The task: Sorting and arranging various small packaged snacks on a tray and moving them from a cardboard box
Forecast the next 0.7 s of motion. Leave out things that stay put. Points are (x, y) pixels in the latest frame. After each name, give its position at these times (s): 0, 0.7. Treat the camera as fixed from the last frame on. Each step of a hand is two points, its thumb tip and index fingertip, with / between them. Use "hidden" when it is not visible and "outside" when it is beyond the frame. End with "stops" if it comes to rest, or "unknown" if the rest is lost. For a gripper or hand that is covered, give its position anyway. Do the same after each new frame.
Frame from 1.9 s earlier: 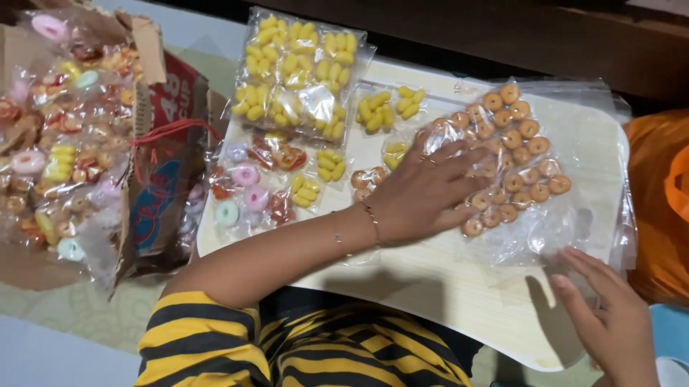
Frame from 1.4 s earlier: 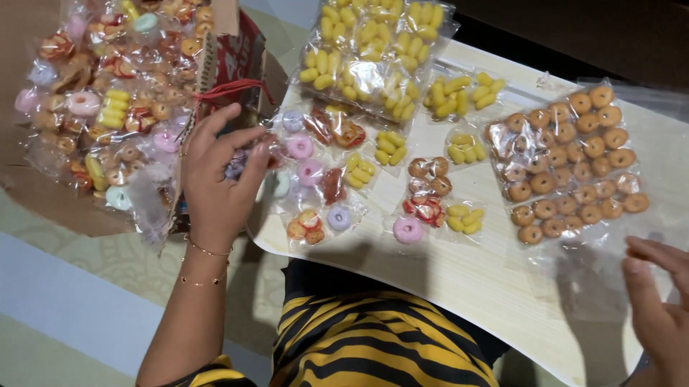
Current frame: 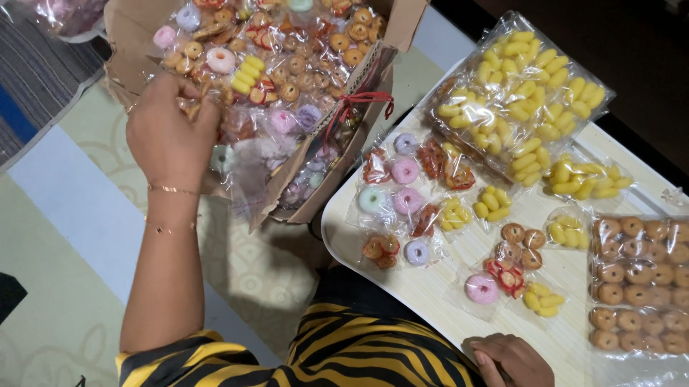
small packet of four brown ring cookies: (194, 99) (472, 241)
left hand: (205, 102)/(192, 100) (210, 33)/(182, 4)

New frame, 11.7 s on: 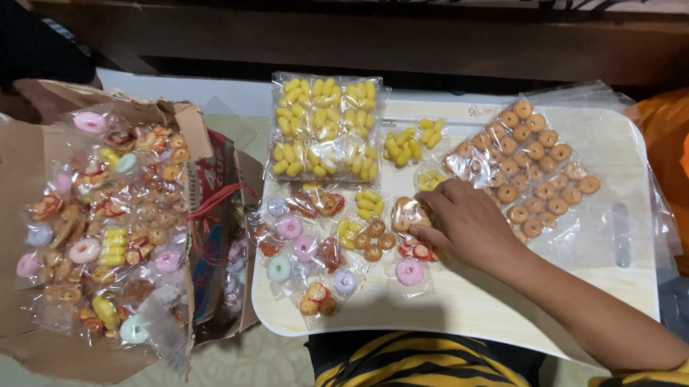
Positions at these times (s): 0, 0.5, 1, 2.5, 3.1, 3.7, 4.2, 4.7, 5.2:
small packet of four brown ring cookies: (410, 215) (480, 204) (673, 193) (595, 184) (606, 156) (607, 165) (609, 160) (609, 161) (604, 135)
right hand: (415, 233)/(423, 200) (487, 233)/(483, 181) (688, 212)/(632, 185) (626, 206)/(627, 180) (622, 170)/(606, 151) (635, 179)/(614, 164) (664, 181)/(628, 157) (646, 182)/(625, 163) (533, 184)/(549, 196)

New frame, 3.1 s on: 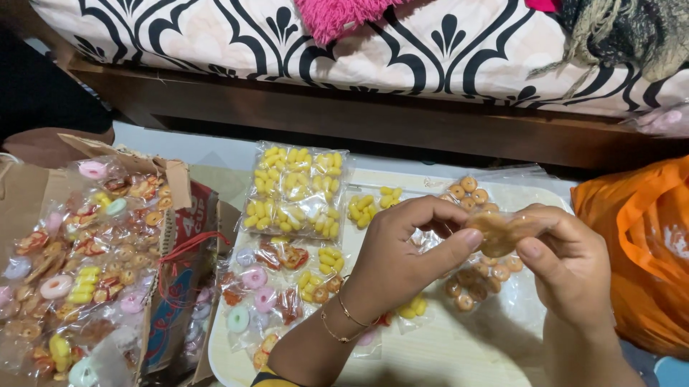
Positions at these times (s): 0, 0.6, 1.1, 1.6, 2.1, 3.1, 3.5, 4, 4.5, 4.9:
small packet of four brown ring cookies: (502, 231) (500, 239) (502, 234) (502, 235) (481, 216) (481, 216) (483, 219) (483, 220) (479, 219) (497, 217)
left hand: (475, 236)/(473, 228) (488, 252)/(469, 251) (486, 251)/(471, 246) (487, 251)/(471, 246) (464, 232)/(453, 226) (467, 232)/(459, 212) (464, 227)/(456, 224) (466, 230)/(462, 213) (461, 229)/(459, 216) (475, 239)/(476, 208)
right hand: (525, 243)/(517, 226) (530, 251)/(519, 238) (549, 255)/(530, 233) (539, 254)/(528, 238) (472, 250)/(489, 262) (506, 240)/(499, 227) (513, 234)/(502, 226) (517, 235)/(508, 227) (506, 241)/(503, 227) (523, 234)/(524, 223)

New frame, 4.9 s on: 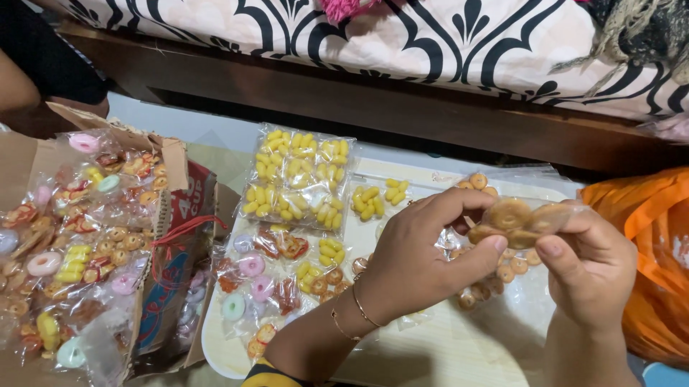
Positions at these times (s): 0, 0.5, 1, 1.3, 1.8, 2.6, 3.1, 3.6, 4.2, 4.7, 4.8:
small packet of four brown ring cookies: (517, 223) (534, 224) (529, 212) (534, 214) (534, 217) (602, 234) (652, 298) (549, 359) (593, 377) (526, 310) (521, 302)
large clear bag of brown ring cookies: (487, 252) (487, 252) (487, 252) (487, 252) (487, 252) (487, 252) (487, 252) (503, 224) (501, 226) (502, 226) (496, 230)
left hand: (496, 247)/(498, 213) (501, 247)/(501, 224) (498, 236)/(491, 226) (493, 235)/(490, 225) (497, 237)/(488, 231) (517, 253)/(515, 240) (540, 345)/(530, 331) (520, 334)/(505, 330) (509, 319)/(494, 331) (522, 271)/(524, 249) (516, 259)/(525, 232)
right hand: (541, 241)/(542, 229) (550, 242)/(550, 232) (550, 234)/(545, 222) (554, 235)/(550, 222) (557, 238)/(551, 222) (642, 262)/(628, 230) (680, 300)/(657, 291) (571, 363)/(561, 350) (606, 365)/(592, 360) (549, 318)/(539, 297) (545, 312)/(533, 292)

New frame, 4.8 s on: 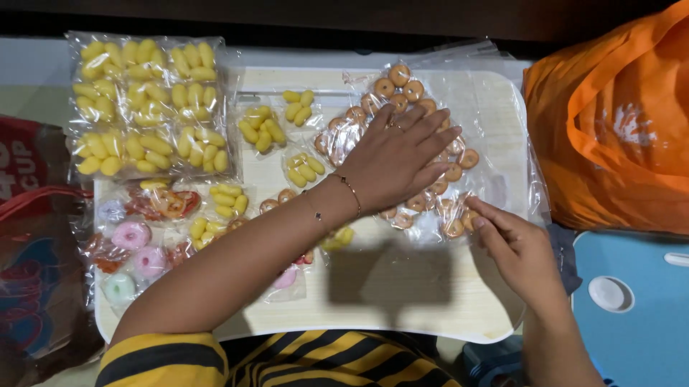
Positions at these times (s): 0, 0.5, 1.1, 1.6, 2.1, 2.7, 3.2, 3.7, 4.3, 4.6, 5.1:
small packet of four brown ring cookies: (456, 215) (453, 189) (446, 187) hidden hidden hidden hidden hidden hidden hidden hidden
large clear bag of brown ring cookies: (397, 147) (394, 154) (396, 154) (395, 156) (397, 152) (398, 151) (394, 152) (381, 152) stops
left hand: (447, 170)/(456, 135) (440, 183)/(453, 144) (442, 186)/(454, 144) (441, 183)/(456, 145) (435, 173)/(459, 144) (435, 181)/(456, 150) (435, 181)/(455, 151) (360, 236)/(373, 196) (128, 262)/(124, 260) (106, 285)/(118, 276) (148, 286)/(159, 272)
right hand: (481, 222)/(470, 201) (475, 207)/(482, 164) (439, 219)/(446, 190) (430, 217)/(449, 168) (432, 218)/(442, 173) (429, 217)/(447, 174) (486, 260)/(480, 232) (467, 283)/(465, 267) (369, 277)/(367, 263) (299, 244)/(292, 231) (301, 221)/(306, 217)

